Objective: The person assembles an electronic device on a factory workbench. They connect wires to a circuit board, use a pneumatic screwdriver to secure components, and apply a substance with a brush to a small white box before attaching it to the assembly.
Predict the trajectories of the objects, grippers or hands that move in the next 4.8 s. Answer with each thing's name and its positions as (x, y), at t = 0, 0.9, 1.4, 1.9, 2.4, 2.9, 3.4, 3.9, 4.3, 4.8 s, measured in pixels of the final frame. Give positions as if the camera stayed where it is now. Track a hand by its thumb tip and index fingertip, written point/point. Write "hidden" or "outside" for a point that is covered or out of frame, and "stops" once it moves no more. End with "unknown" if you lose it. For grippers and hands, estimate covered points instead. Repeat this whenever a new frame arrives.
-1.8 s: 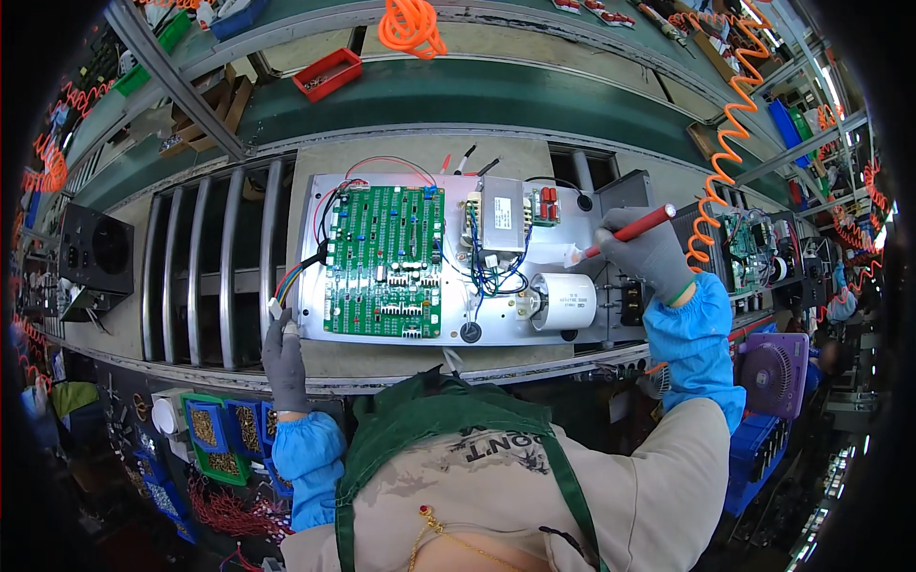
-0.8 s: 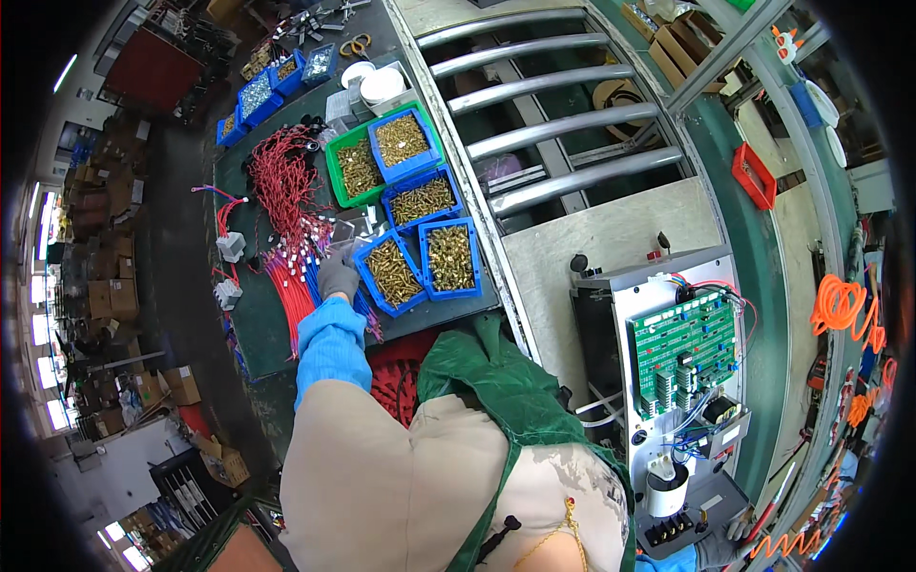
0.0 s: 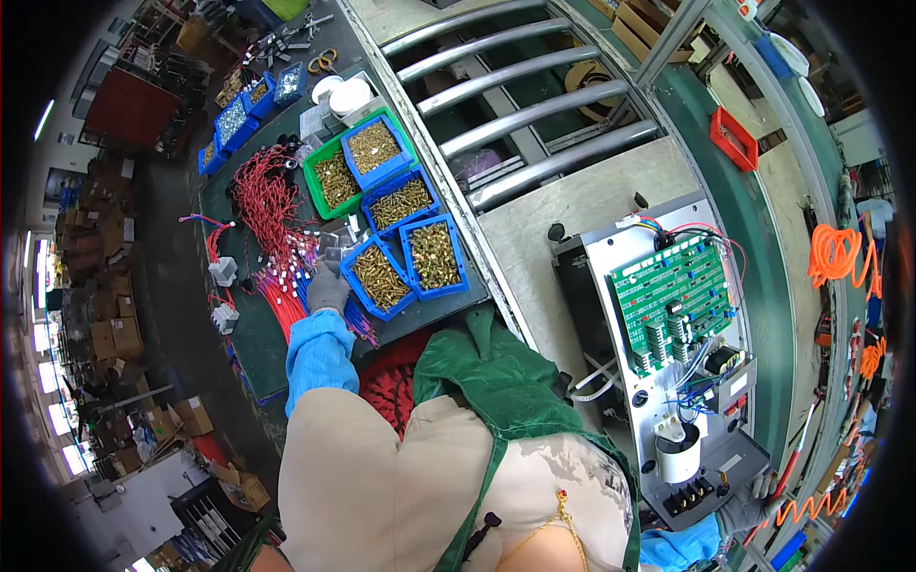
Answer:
red-handled brush: (781, 483) (781, 461) (775, 463) (772, 462) (771, 461) (770, 460) (769, 462) (775, 447) (817, 254) (530, 47)
small rectangular metal plate: (331, 257) (699, 410) (672, 390) (663, 388) (662, 390) (661, 393) (660, 389) (660, 389) hidden hidden
left hand: (345, 275)/(322, 260) (709, 415)/(726, 413) (703, 397)/(700, 393) (686, 413)/(691, 416) (698, 400)/(698, 397) (691, 406)/(691, 408) (699, 409)/(700, 412) (680, 402)/(707, 405) (558, 318)/(576, 304) (278, 248)/(275, 246)
right hand: (783, 496)/(786, 477) (776, 496)/(782, 476) (772, 494)/(780, 474) (769, 496)/(776, 474) (769, 497)/(775, 475) (767, 498)/(774, 475) (768, 498)/(773, 476) (776, 490)/(781, 466) (866, 301)/(848, 272) (551, 13)/(550, 33)

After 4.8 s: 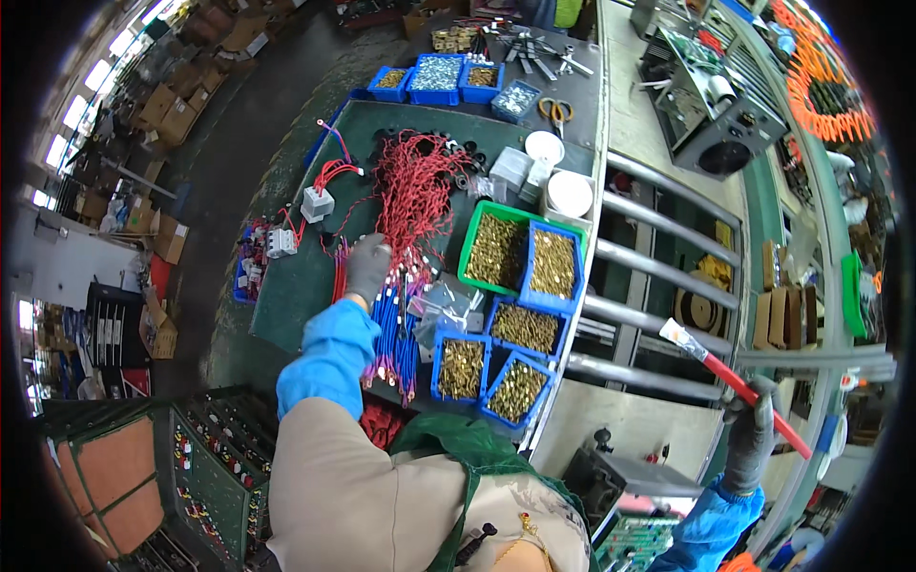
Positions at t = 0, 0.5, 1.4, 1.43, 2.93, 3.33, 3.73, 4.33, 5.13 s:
red-handled brush: (737, 383) (701, 308) (648, 217) (646, 216) (560, 152) (631, 146) (596, 264) (604, 272) (592, 286)
white-faced box module with wires and breaker: (316, 204) (326, 180) (308, 194) (297, 202) (494, 295) (485, 280) (490, 293) stops
left hand: (388, 247)/(385, 238) (335, 171)/(321, 165) (321, 171)/(321, 184) (313, 176)/(310, 185) (486, 318)/(498, 290) (484, 309)/(494, 279) (489, 313)/(501, 286) stops
right hand: (770, 395)/(753, 382) (729, 305)/(713, 308) (663, 218)/(652, 215) (653, 214)/(643, 211) (566, 171)/(575, 175) (615, 153)/(610, 157) (620, 244)/(601, 260) (597, 259)/(588, 268) (584, 274)/(572, 286)

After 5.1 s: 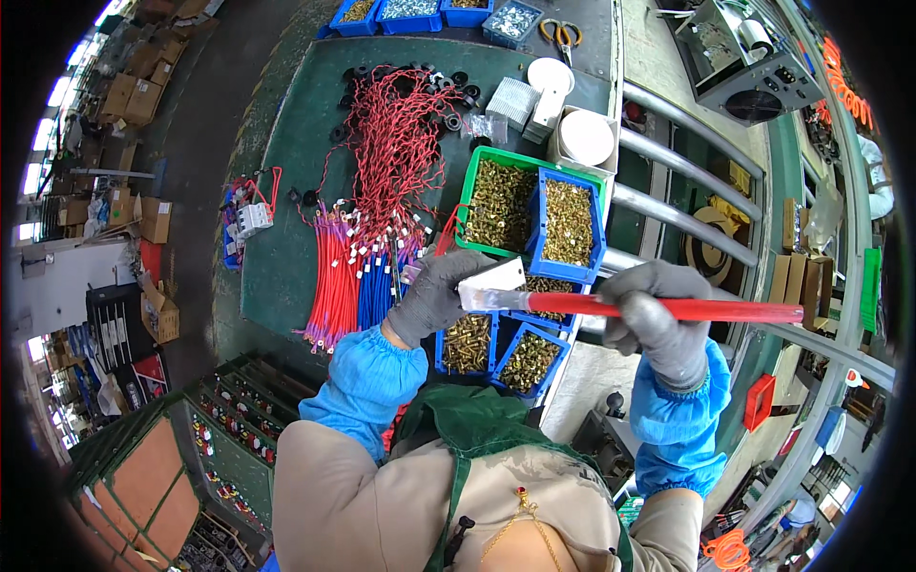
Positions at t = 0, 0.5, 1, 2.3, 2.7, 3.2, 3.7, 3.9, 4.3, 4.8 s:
red-handled brush: (630, 306) (671, 298) (678, 284) (634, 169) (634, 169) (634, 169) hidden hidden hidden hidden
white-faced box module with wires and breaker: (491, 283) (491, 287) (488, 286) (416, 247) (412, 268) (449, 331) (417, 297) (437, 296) outside outside
brass screws: hidden hidden hidden hidden (479, 327) (545, 384) (586, 485) (593, 530) outside outside
left hand: (496, 295)/(505, 262) (489, 278)/(504, 265) (494, 296)/(503, 268) (449, 281)/(414, 274) (426, 298)/(413, 278) (414, 314)/(430, 303) (411, 299)/(428, 280) (406, 289)/(423, 263) outside outside
right hand: (622, 295)/(603, 298) (646, 290)/(634, 291) (668, 270)/(661, 257) (465, 334)/(476, 330) (481, 335)/(479, 327) (548, 389)/(544, 375) (586, 491)/(585, 473) (593, 535)/(596, 518) outside outside

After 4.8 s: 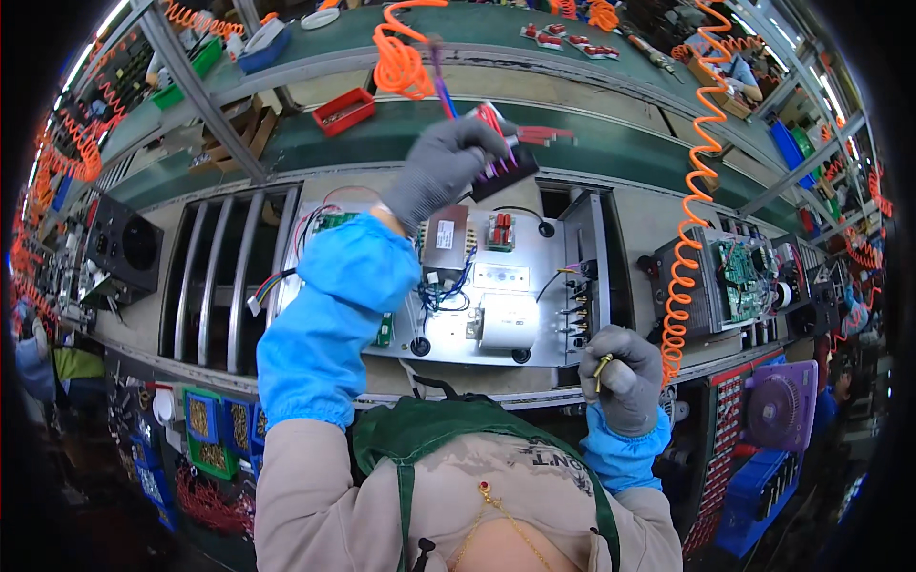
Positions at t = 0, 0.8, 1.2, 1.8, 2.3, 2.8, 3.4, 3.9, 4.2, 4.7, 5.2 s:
white-faced box module with wires and breaker: (502, 173) (519, 243) (519, 245) (514, 246) (518, 244) (509, 234) (503, 233) (520, 248) (515, 247) stops
brass screws: (601, 369) (537, 216) (536, 224) (538, 213) (541, 212) hidden hidden hidden hidden hidden hidden
pneumatic screwdriver: hidden hidden hidden hidden hidden hidden hidden hidden (588, 413) (596, 409) (734, 366)
left hand: (488, 158)/(502, 154) (515, 231)/(529, 216) (513, 234)/(517, 216) (513, 226)/(498, 194) (519, 218)/(514, 202) (524, 204)/(529, 206) (530, 212)/(530, 210) (517, 229)/(518, 221) (509, 229)/(500, 226) (507, 227)/(492, 223) (520, 237)/(512, 221)
right hand: (614, 364)/(595, 348) (549, 228)/(546, 219) (548, 232)/(546, 222) (555, 241)/(544, 230) (566, 233)/(556, 216) (513, 247)/(505, 240) (516, 258)/(513, 252) (561, 431)/(562, 418) (578, 414)/(590, 409) (583, 408)/(599, 402) (757, 391)/(761, 349)

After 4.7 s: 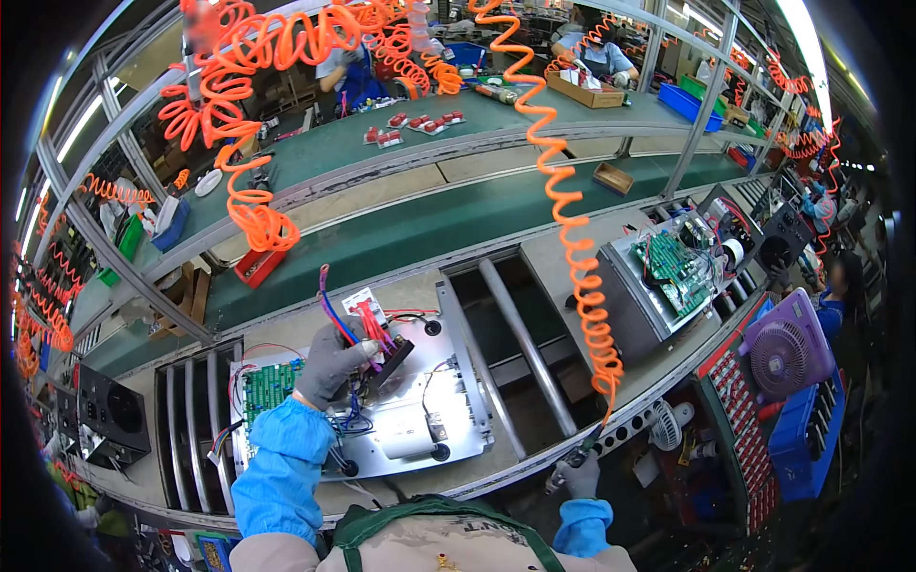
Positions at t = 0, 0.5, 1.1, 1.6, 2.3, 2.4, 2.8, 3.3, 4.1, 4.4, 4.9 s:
white-faced box module with wires and breaker: (389, 360) (395, 354) (404, 362) (403, 363) (414, 368) (416, 372) (424, 374) (423, 375) (409, 383) stops
pneumatic screwdriver: (575, 460) (626, 412) (474, 264) (470, 267) (444, 280) (434, 289) (423, 291) (413, 303) (412, 318) (387, 326) (388, 323)
left hand: (374, 348)/(362, 348) (391, 351)/(382, 338) (396, 358)/(388, 349) (390, 349)/(393, 343) (404, 355)/(405, 347) (407, 358)/(408, 350) (411, 364)/(413, 357) (414, 370)/(415, 355) (412, 383)/(415, 361) stops
right hand: (562, 464)/(579, 451) (672, 424)/(655, 378) (445, 269)/(439, 225) (428, 286)/(427, 244) (399, 322)/(395, 282) (391, 331)/(389, 292) (382, 337)/(388, 308) (377, 347)/(374, 312) (375, 358)/(366, 313) (369, 367)/(361, 326) (371, 367)/(361, 330)

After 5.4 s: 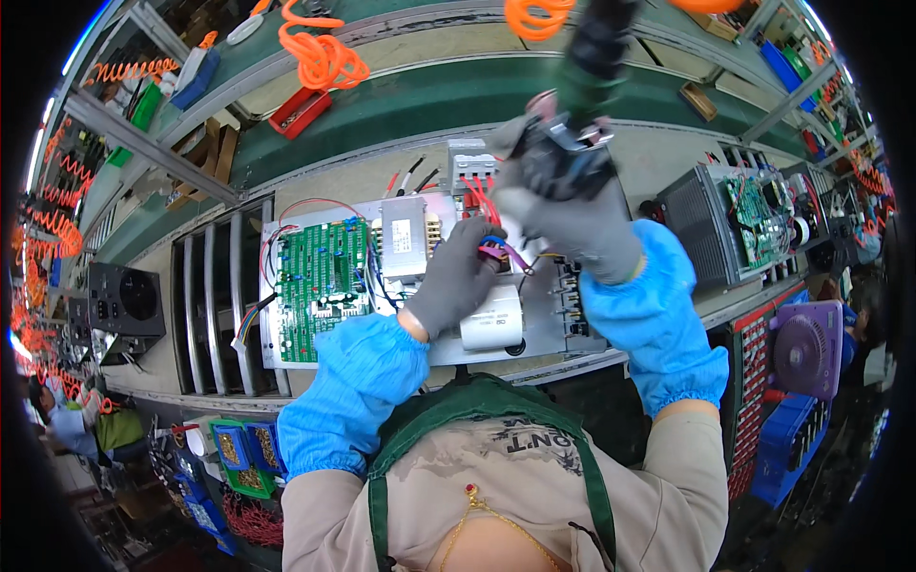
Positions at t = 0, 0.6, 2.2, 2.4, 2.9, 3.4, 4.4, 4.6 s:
white-faced box module with wires and breaker: (495, 255) (468, 264) (468, 264) (468, 264) (468, 264) (468, 264) hidden hidden
pneumatic screwdriver: (565, 147) (496, 148) (501, 208) (489, 214) (501, 184) (495, 183) (410, 188) (408, 187)
left hand: (496, 265)/(497, 230) (477, 326)/(462, 290) (485, 324)/(474, 292) (485, 323)/(474, 295) (474, 318)/(469, 297) (464, 318)/(461, 312) (442, 314)/(442, 310) (442, 314)/(442, 309)
right hand: (507, 195)/(504, 135) (430, 210)/(429, 157) (453, 260)/(424, 209) (444, 271)/(412, 222) (448, 250)/(437, 211) (446, 248)/(438, 204) (403, 250)/(393, 211) (407, 254)/(395, 214)

